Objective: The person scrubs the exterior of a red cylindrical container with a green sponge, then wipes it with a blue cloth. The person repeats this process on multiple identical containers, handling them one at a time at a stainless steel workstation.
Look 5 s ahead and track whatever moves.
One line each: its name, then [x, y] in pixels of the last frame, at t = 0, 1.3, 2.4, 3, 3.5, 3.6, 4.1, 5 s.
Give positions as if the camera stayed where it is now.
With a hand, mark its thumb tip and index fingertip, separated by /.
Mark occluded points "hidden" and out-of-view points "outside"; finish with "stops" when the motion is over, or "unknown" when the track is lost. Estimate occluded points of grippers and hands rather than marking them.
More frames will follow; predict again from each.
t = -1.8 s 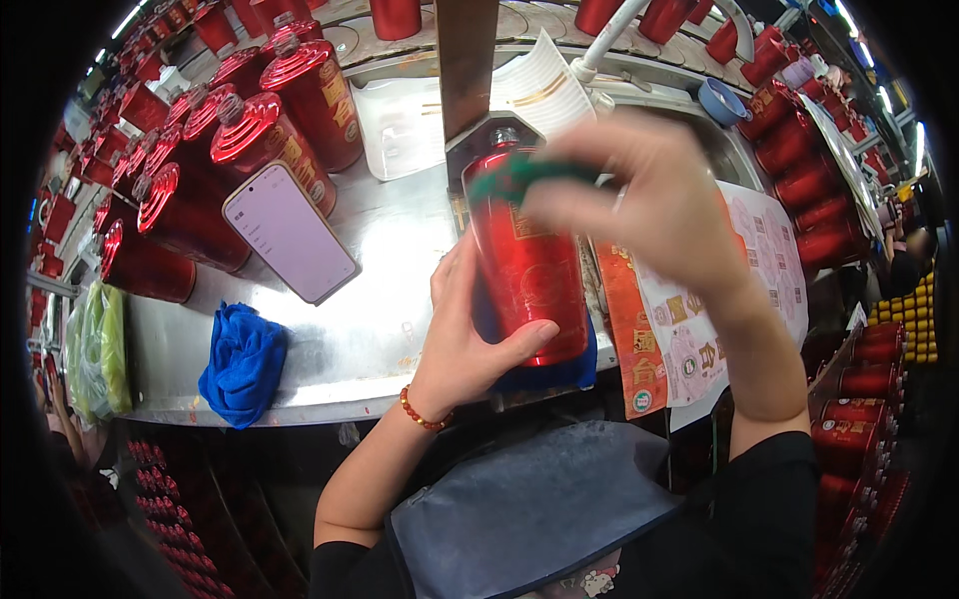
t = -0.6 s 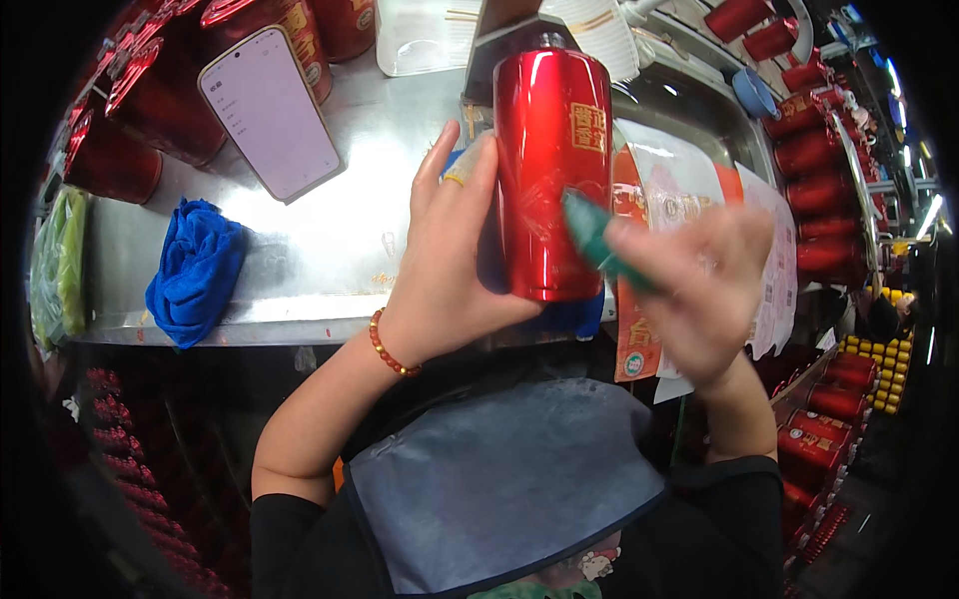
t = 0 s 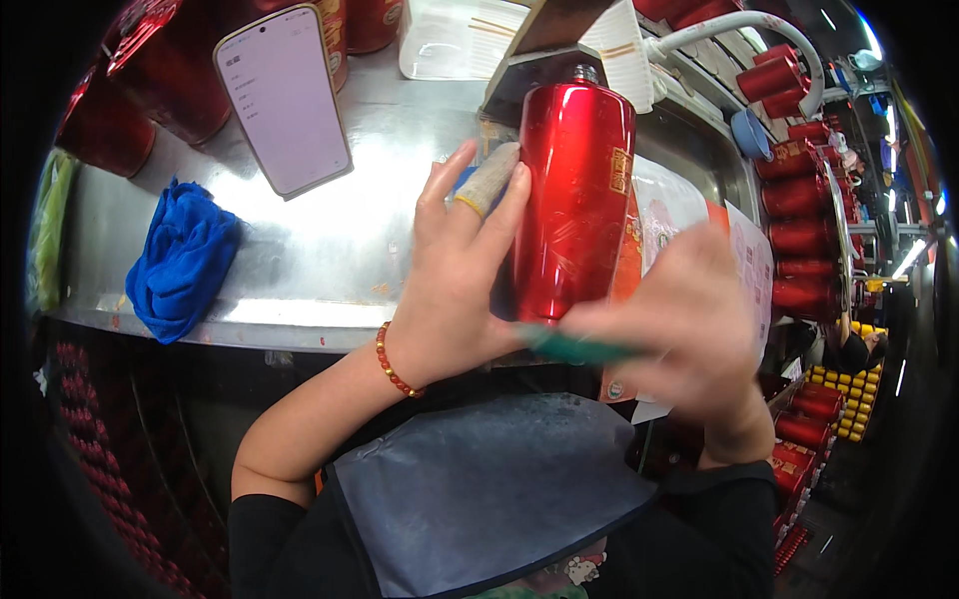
green flat scraper: [577, 346] [664, 234] [621, 84] [545, 62] [549, 71] [550, 73] [554, 81] [554, 64]
left hand: [542, 307]/[532, 169] [521, 310]/[515, 167] [539, 326]/[521, 191] [560, 340]/[545, 203] [557, 329]/[545, 193] [556, 328]/[545, 192] [539, 324]/[529, 192] [545, 334]/[527, 183]
right hand: [622, 310]/[607, 279] [655, 241]/[652, 227] [608, 33]/[600, 59] [528, 36]/[542, 32] [535, 33]/[542, 30] [540, 31]/[544, 27] [522, 45]/[525, 41] [511, 15]/outside

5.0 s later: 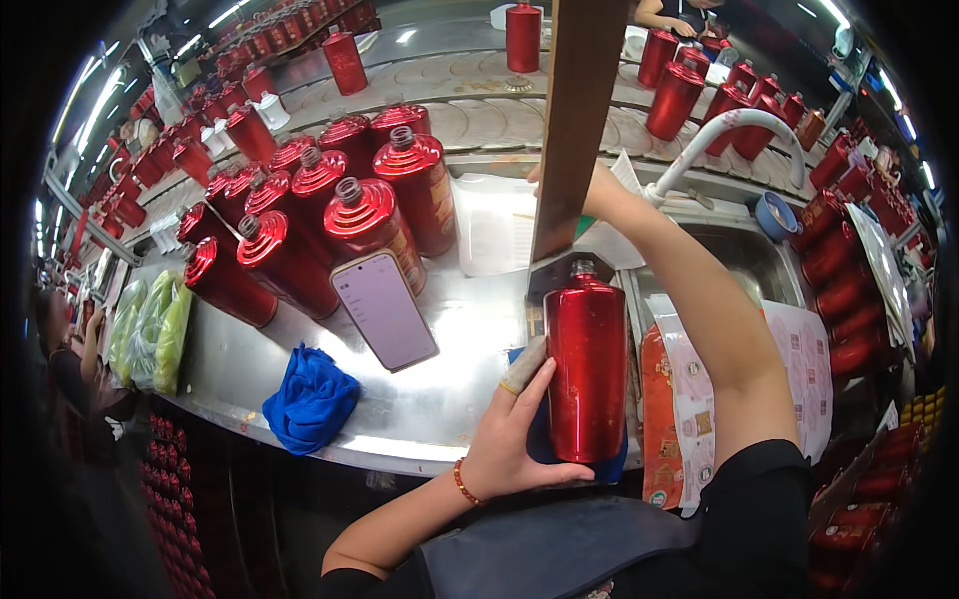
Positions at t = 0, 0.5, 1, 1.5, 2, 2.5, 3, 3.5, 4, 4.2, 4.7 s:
green flat scraper: [584, 226] [497, 216] [496, 192] [596, 200] [605, 200] [621, 201] [626, 225] [628, 252] [673, 260] [737, 345] [770, 437]
thin gold decal strip: hidden hidden hidden hidden hidden hidden hidden hidden hidden [679, 259] [695, 409]
white backing paper sheet: [494, 225] [489, 243] [478, 213] stops
left hand: [586, 461]/[556, 356] [580, 448]/[557, 360] [582, 449]/[558, 362] [575, 443]/[551, 360] [570, 436]/[548, 359] [529, 404]/[522, 356] [474, 424]/[481, 380] [509, 429]/[514, 375] [496, 403]/[501, 355] [607, 363]/[586, 263] [608, 451]/[620, 436]
right hand: [540, 192]/[534, 174] [471, 208]/[449, 203] [460, 166]/[438, 163] [540, 180]/[533, 164] [519, 219]/[521, 202] [584, 169]/[590, 172] [605, 191]/[607, 189] [602, 231]/[595, 212] [644, 198]/[645, 194] [709, 249]/[699, 235] [779, 369]/[775, 361]

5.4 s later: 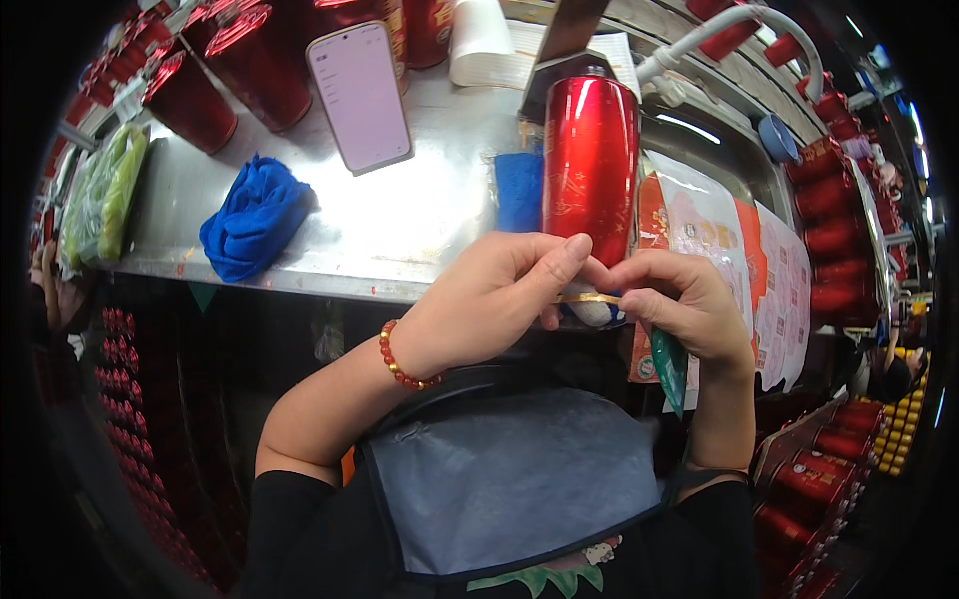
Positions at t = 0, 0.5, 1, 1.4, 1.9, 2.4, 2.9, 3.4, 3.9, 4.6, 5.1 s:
green flat scraper: [670, 364] [674, 351] [672, 346] [669, 344] [662, 338] [660, 338] [655, 336] [653, 339] [649, 340] [656, 344] [646, 344]
thin gold decal strip: [590, 298] [595, 277] [600, 277] [605, 277] [597, 276] [588, 280] [597, 279] [560, 282] [584, 283] [569, 282] [581, 284]
left hand: [585, 243]/[603, 285] [542, 230]/[563, 248] [571, 272]/[523, 186] [578, 272]/[536, 184] [564, 273]/[525, 193] [540, 276]/[537, 222] [579, 284]/[527, 185] [556, 332]/[581, 313] [571, 290]/[586, 202] [542, 278]/[528, 177] [538, 319]/[566, 297]
right hand: [618, 302]/[603, 283] [632, 281]/[632, 285] [630, 278]/[631, 284] [627, 276]/[630, 282] [622, 275]/[625, 280] [622, 277]/[628, 285] [614, 275]/[617, 282] [612, 279]/[616, 286] [605, 280]/[612, 289] [613, 284]/[619, 295] [601, 286]/[606, 294]

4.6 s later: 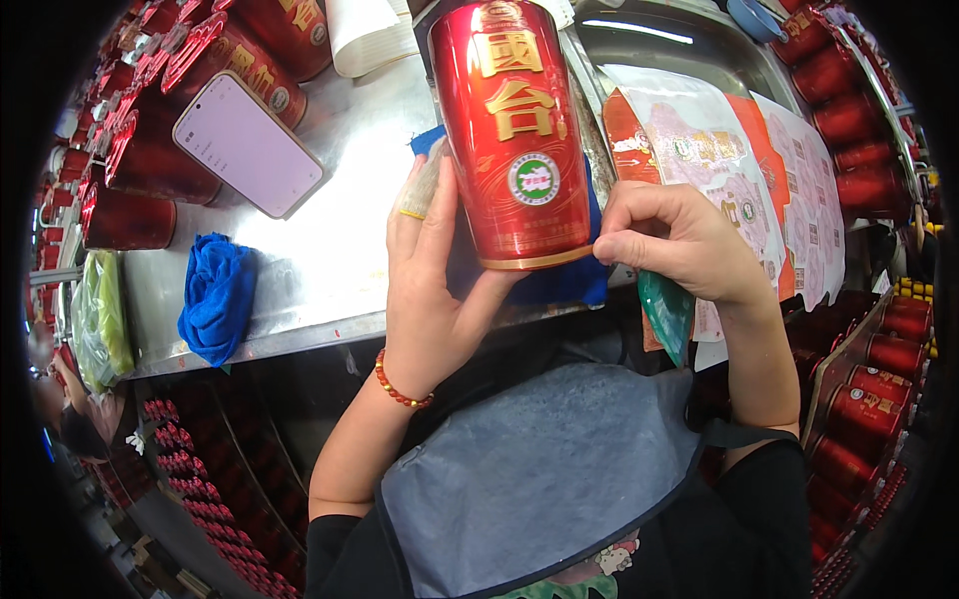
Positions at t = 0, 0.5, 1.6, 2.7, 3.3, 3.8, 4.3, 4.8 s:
green flat scraper: [667, 311] [656, 312] [645, 309] [650, 310] [652, 311] [642, 319] [669, 300] [640, 313]
thin gold decal strip: [542, 261] [557, 259] [541, 263] [534, 262] [530, 264] [518, 265] [535, 258] [533, 264]
left hand: [514, 260]/[451, 155] [517, 314]/[537, 288] [505, 312]/[526, 289] [514, 264]/[437, 159] [563, 285]/[458, 142] [523, 272]/[437, 152] [532, 257]/[443, 135] [502, 253]/[445, 154]
right hand: [597, 249]/[610, 258] [585, 254]/[595, 259] [578, 255]/[592, 255] [582, 248]/[592, 252] [584, 249]/[593, 254] [562, 253]/[597, 264] [595, 232]/[609, 233] [569, 251]/[583, 214]

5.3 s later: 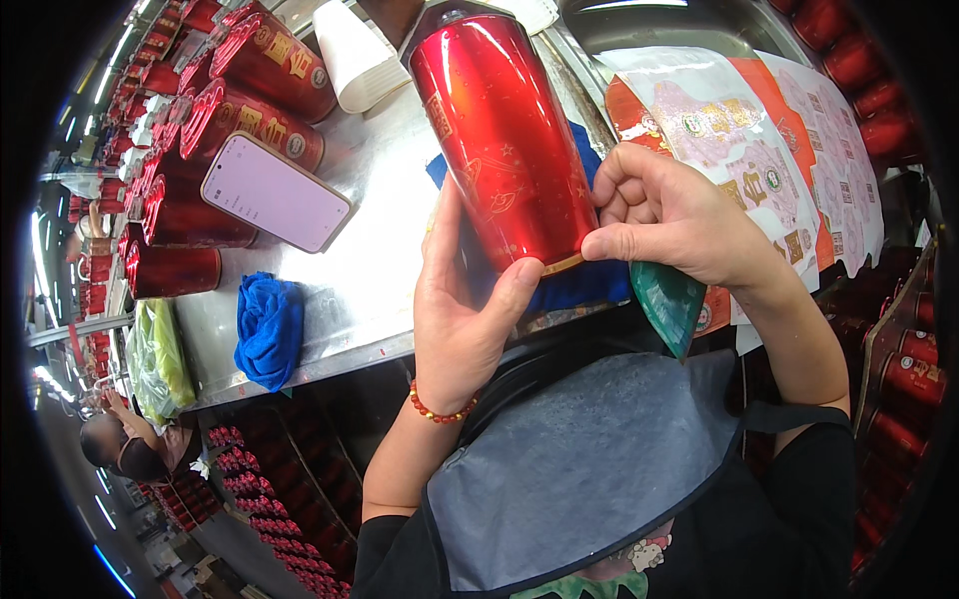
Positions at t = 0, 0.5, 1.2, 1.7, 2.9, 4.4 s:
red cylindrical bottle: [503, 142] [505, 140] [513, 138] [515, 135] [511, 136] [540, 123]
green flat scraper: [668, 304] [674, 302] [662, 320] [671, 165] [624, 120] [641, 105]
thin gold decal strip: [560, 265] [569, 256] [551, 261] [566, 253] [575, 251] [589, 244]
left hand: [537, 260]/[457, 168] [543, 258]/[456, 170] [532, 271]/[460, 192] [511, 312]/[512, 279] [526, 308]/[548, 292] [537, 306]/[523, 269]
right hand: [588, 246]/[599, 208] [590, 241]/[601, 195] [580, 257]/[598, 172] [572, 108]/[559, 89] [524, 89]/[518, 95] [531, 59]/[534, 90]

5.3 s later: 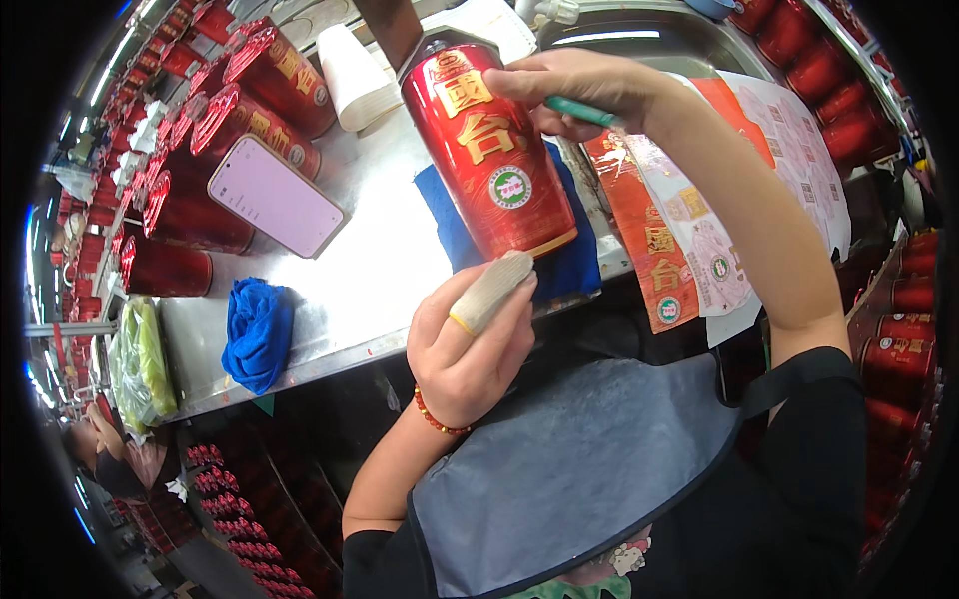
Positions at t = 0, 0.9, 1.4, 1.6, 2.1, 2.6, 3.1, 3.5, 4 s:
red cylindrical bottle: [489, 150] [485, 153] [480, 155] [471, 159] [482, 155] stops
green flat scraper: [581, 112] [578, 125] [555, 126] [530, 159] [630, 290] [633, 285] [635, 277] [639, 286] [628, 309]
thin gold decal strip: [553, 244] [544, 245] [542, 246] [544, 242] [530, 257] [535, 255] [530, 257] [526, 260] [513, 269]
left hand: [512, 304]/[526, 278] [506, 309]/[520, 277] [507, 310]/[522, 277] [526, 302]/[539, 273] [515, 248]/[431, 181] [524, 251]/[429, 177] [532, 257]/[431, 176] [543, 271]/[439, 164] [532, 263]/[432, 179]
right hand: [480, 101]/[502, 109] [485, 94]/[484, 124] [468, 111]/[481, 118] [428, 141]/[487, 95] [545, 253]/[536, 181] [551, 246]/[533, 178] [552, 235]/[534, 179] [558, 221]/[533, 188] [547, 255]/[545, 193]

